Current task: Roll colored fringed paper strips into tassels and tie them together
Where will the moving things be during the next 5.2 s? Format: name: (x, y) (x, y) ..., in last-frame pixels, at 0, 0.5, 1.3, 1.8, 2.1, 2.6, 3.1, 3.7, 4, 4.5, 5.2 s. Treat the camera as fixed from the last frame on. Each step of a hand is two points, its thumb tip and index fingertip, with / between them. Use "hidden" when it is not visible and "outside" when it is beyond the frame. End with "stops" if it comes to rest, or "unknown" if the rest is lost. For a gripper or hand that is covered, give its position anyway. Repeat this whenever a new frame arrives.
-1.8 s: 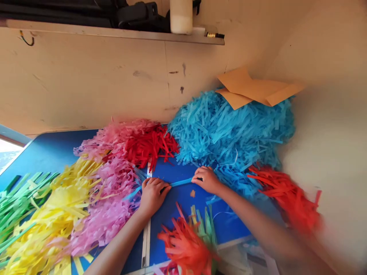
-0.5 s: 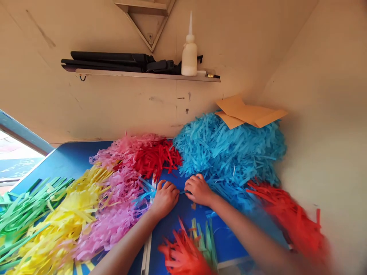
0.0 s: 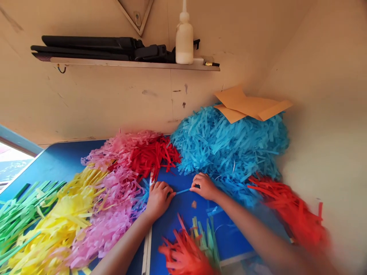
blue fringed paper strip: (182, 192) (184, 191) (172, 205) (157, 256) (158, 266) (153, 246) (176, 238) (151, 248) (149, 241) (151, 241) (188, 240)
multicolored tassel bunch: (189, 251) (189, 251) (189, 251) (189, 251) (189, 251) (189, 251) (191, 274) outside outside outside outside
left hand: (174, 191)/(172, 193) (175, 194)/(183, 194) (155, 207)/(160, 208) (147, 248)/(156, 243) (154, 259)/(162, 250) (147, 226)/(148, 226) (179, 222)/(180, 224) (183, 227)/(186, 228) (186, 231)/(187, 233) (189, 233)/(192, 234) (198, 244)/(197, 238)
right hand: (190, 189)/(193, 189) (190, 188)/(190, 186) (161, 203)/(164, 211) (152, 246)/(157, 231) (155, 261)/(161, 254) (194, 204)/(191, 201) (188, 223)/(185, 221) (192, 226)/(189, 221) (192, 229)/(188, 222) (196, 230)/(191, 223) (195, 238)/(197, 240)

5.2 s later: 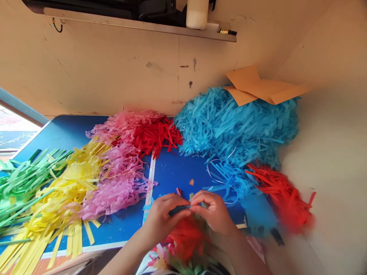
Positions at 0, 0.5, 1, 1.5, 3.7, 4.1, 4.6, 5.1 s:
blue fringed paper strip: (182, 208) (187, 203) (183, 200) (174, 193) (152, 213) stops
multicolored tassel bunch: (186, 243) (186, 240) (186, 241) (189, 224) (180, 205) stops
white string: (214, 171) (214, 171) (214, 171) (220, 163) (264, 162) stops
left hand: (191, 211)/(191, 207) (185, 205)/(187, 204) (183, 204)/(188, 207) (181, 197)/(181, 199) (167, 172)/(168, 175) (151, 142)/(157, 139) (141, 143)/(142, 140) (148, 153)/(150, 150)
right hand: (189, 205)/(190, 208) (192, 201)/(191, 205) (192, 203)/(190, 205) (227, 154)/(227, 158) (273, 150)/(268, 144) (174, 147)/(169, 147) (155, 133)/(158, 130) (156, 127)/(159, 126)

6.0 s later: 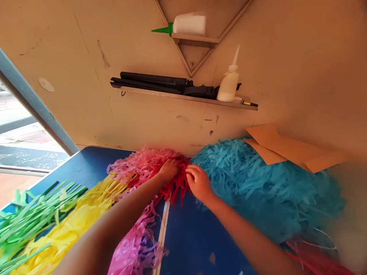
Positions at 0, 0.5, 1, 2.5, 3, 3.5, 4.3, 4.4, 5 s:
red fringed paper strip: (177, 170) (179, 168) hidden (193, 206) (170, 207) (188, 223) (193, 246) (198, 241) (203, 244)
right hand: (190, 175)/(185, 172) (235, 255)/(229, 250) (239, 258)/(232, 256) (210, 209)/(204, 209) (162, 233)/(158, 209) unknown

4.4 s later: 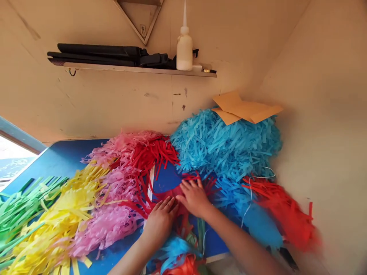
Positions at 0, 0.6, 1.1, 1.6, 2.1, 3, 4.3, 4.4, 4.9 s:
left hand: (171, 215)/(179, 205) (166, 199)/(174, 189) (155, 209)/(163, 189) (169, 199)/(169, 202) (170, 194)/(167, 197) (171, 204)/(176, 200) (170, 189)/(166, 196) (170, 189)/(166, 196) (170, 193)/(173, 193)
right hand: (178, 195)/(178, 185) (191, 200)/(184, 200) (184, 206)/(181, 207) (188, 195)/(188, 197) (186, 190)/(188, 193) (189, 204)/(181, 198) (186, 189)/(190, 192) (186, 189)/(191, 192) (186, 189)/(185, 189)

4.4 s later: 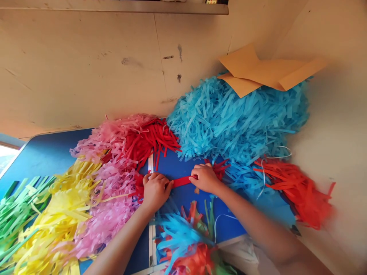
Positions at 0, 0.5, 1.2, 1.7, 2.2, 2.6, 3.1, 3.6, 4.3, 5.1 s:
red fringed paper strip: (181, 182) (181, 180) (175, 180) (181, 179) (180, 179) (178, 179) (178, 177) (181, 179) (181, 179) (187, 205)
left hand: (173, 180)/(169, 186) (173, 183)/(177, 183) (173, 182)/(175, 183) (169, 181)/(168, 182) (169, 179)/(170, 179) (174, 181)/(178, 181) (175, 177)/(177, 180) (170, 181)/(169, 183) (174, 182)/(180, 182) (179, 194)/(184, 194)
right hand: (191, 177)/(196, 180) (190, 178)/(190, 178) (182, 182)/(183, 180) (193, 175)/(195, 177) (192, 173)/(195, 173) (184, 179)/(184, 179) (181, 177)/(183, 177) (193, 175)/(195, 178) (188, 177)/(186, 176) (181, 193)/(183, 195)

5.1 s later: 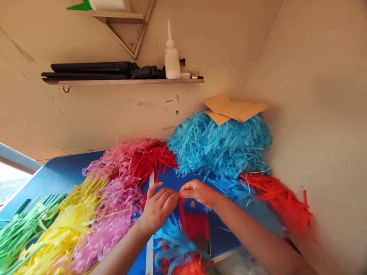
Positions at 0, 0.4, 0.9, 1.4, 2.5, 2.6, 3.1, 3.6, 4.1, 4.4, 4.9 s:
red fringed paper strip: (182, 206) (188, 226) (186, 228) (179, 229) (187, 222) (187, 223) (188, 224) (189, 222) (191, 221) (185, 226) (186, 226)
multicolored tassel bunch: (188, 261) (188, 261) (188, 261) (188, 261) (193, 273) (194, 274) outside stops
left hand: (176, 196)/(180, 196) (179, 200)/(183, 200) (184, 205)/(188, 204) (173, 214)/(176, 214) (187, 214)/(189, 218) (187, 213)/(189, 219) (189, 218)/(192, 224) (191, 220)/(193, 220) (195, 222)/(196, 224) (194, 224)/(193, 216) (191, 222)/(191, 226)
right hand: (177, 195)/(179, 200) (185, 199)/(182, 205) (186, 205)/(187, 198) (176, 211)/(178, 210) (192, 214)/(193, 207) (193, 213)/(194, 209) (195, 217)/(193, 215) (197, 220)/(195, 217) (196, 220)/(196, 225) (198, 219)/(196, 223) (199, 218)/(198, 224)

